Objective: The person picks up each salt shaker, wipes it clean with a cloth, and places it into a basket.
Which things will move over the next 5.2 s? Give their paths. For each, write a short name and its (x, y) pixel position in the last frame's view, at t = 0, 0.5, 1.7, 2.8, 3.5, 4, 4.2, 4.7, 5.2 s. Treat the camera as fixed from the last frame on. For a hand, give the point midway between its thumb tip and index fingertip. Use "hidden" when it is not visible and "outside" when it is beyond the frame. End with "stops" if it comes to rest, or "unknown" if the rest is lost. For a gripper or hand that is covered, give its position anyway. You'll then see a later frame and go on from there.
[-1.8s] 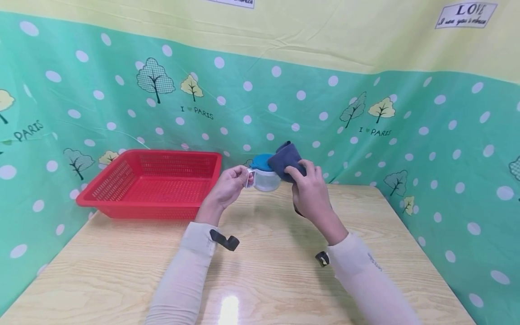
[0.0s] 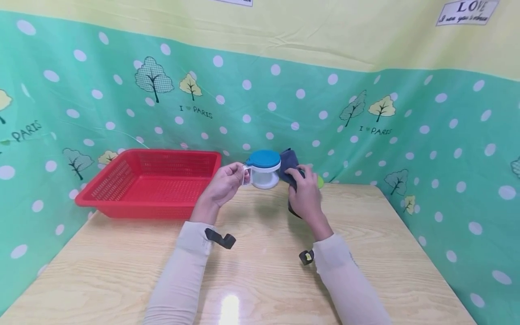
salt shaker with blue lid: (264, 170) (264, 169) (259, 163) (254, 160) (252, 160) (252, 160) (251, 161) (246, 158) (235, 154)
dark blue-gray cloth: (290, 169) (289, 170) (283, 182) (270, 187) (272, 186) (283, 179) (287, 175) (294, 169) (318, 166)
left hand: (242, 171) (242, 171) (236, 166) (232, 164) (230, 163) (229, 164) (229, 164) (224, 162) (212, 157)
right hand: (287, 178) (286, 180) (279, 184) (270, 188) (275, 186) (286, 180) (290, 177) (298, 172) (322, 169)

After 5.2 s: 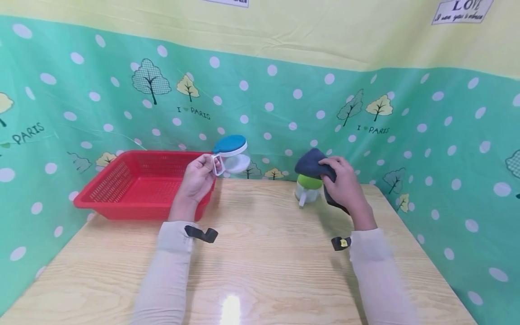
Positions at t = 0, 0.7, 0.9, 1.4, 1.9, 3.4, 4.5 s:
salt shaker with blue lid: (232, 154) (189, 157) (184, 162) (182, 170) hidden (186, 179) (185, 182)
dark blue-gray cloth: (315, 166) (350, 173) (353, 181) (349, 195) (347, 201) (342, 206) (344, 207)
left hand: (209, 158) (169, 158) (165, 163) (165, 170) unknown
right hand: (319, 169) (354, 174) (357, 181) (353, 193) (346, 201) (334, 205) (335, 208)

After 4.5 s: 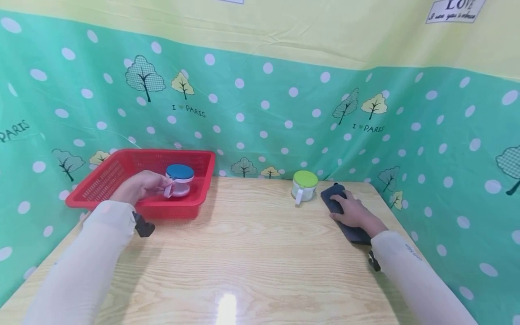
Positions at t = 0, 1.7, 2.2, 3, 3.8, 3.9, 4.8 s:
left hand: (169, 185) (160, 193) (165, 171) (235, 167) (277, 193) (280, 193) (298, 195)

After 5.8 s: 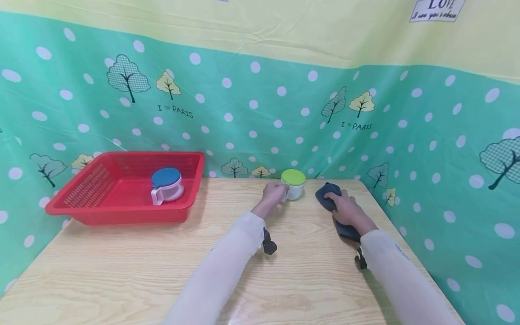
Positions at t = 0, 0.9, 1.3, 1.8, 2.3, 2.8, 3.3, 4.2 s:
salt shaker with green lid: (293, 184) (284, 181) (274, 177) (269, 176) (264, 171) (262, 167) stops
dark blue-gray cloth: (332, 202) (333, 201) (332, 199) (327, 190) (316, 183) (302, 175) (292, 176) (285, 179)
left hand: (284, 191) (272, 185) (261, 182) (253, 181) (248, 176) (245, 171) (244, 169) (241, 167)
right hand: (328, 203) (329, 202) (330, 199) (324, 190) (312, 183) (298, 177) (287, 181) (280, 186)

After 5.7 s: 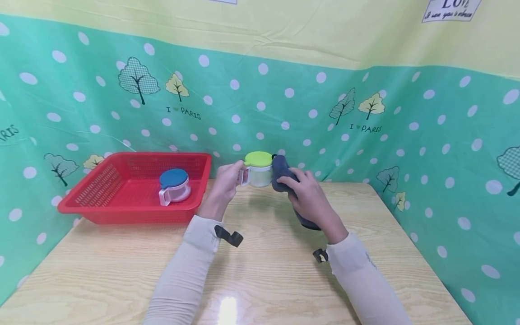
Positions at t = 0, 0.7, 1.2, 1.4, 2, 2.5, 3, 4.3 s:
dark blue-gray cloth: (284, 177) (276, 179) (271, 181) (269, 184) (263, 191) (265, 195) (264, 194) (277, 188)
right hand: (281, 187) (272, 192) (267, 197) (264, 199) (261, 207) (265, 210) (266, 206) (275, 195)

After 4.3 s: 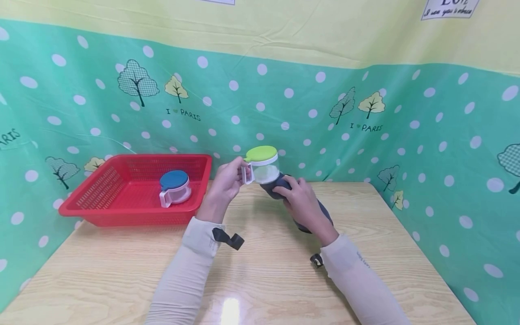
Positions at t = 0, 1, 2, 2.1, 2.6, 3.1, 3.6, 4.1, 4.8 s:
salt shaker with green lid: (262, 164) (263, 165) (266, 165) (266, 166) (270, 171) (271, 174) (270, 175) (268, 174) (264, 172)
dark blue-gray cloth: (277, 189) (269, 192) (289, 184) (290, 183) (294, 181) (296, 176) (295, 171) (294, 168) (291, 168)
right hand: (276, 195) (271, 199) (286, 189) (286, 189) (288, 187) (291, 183) stops

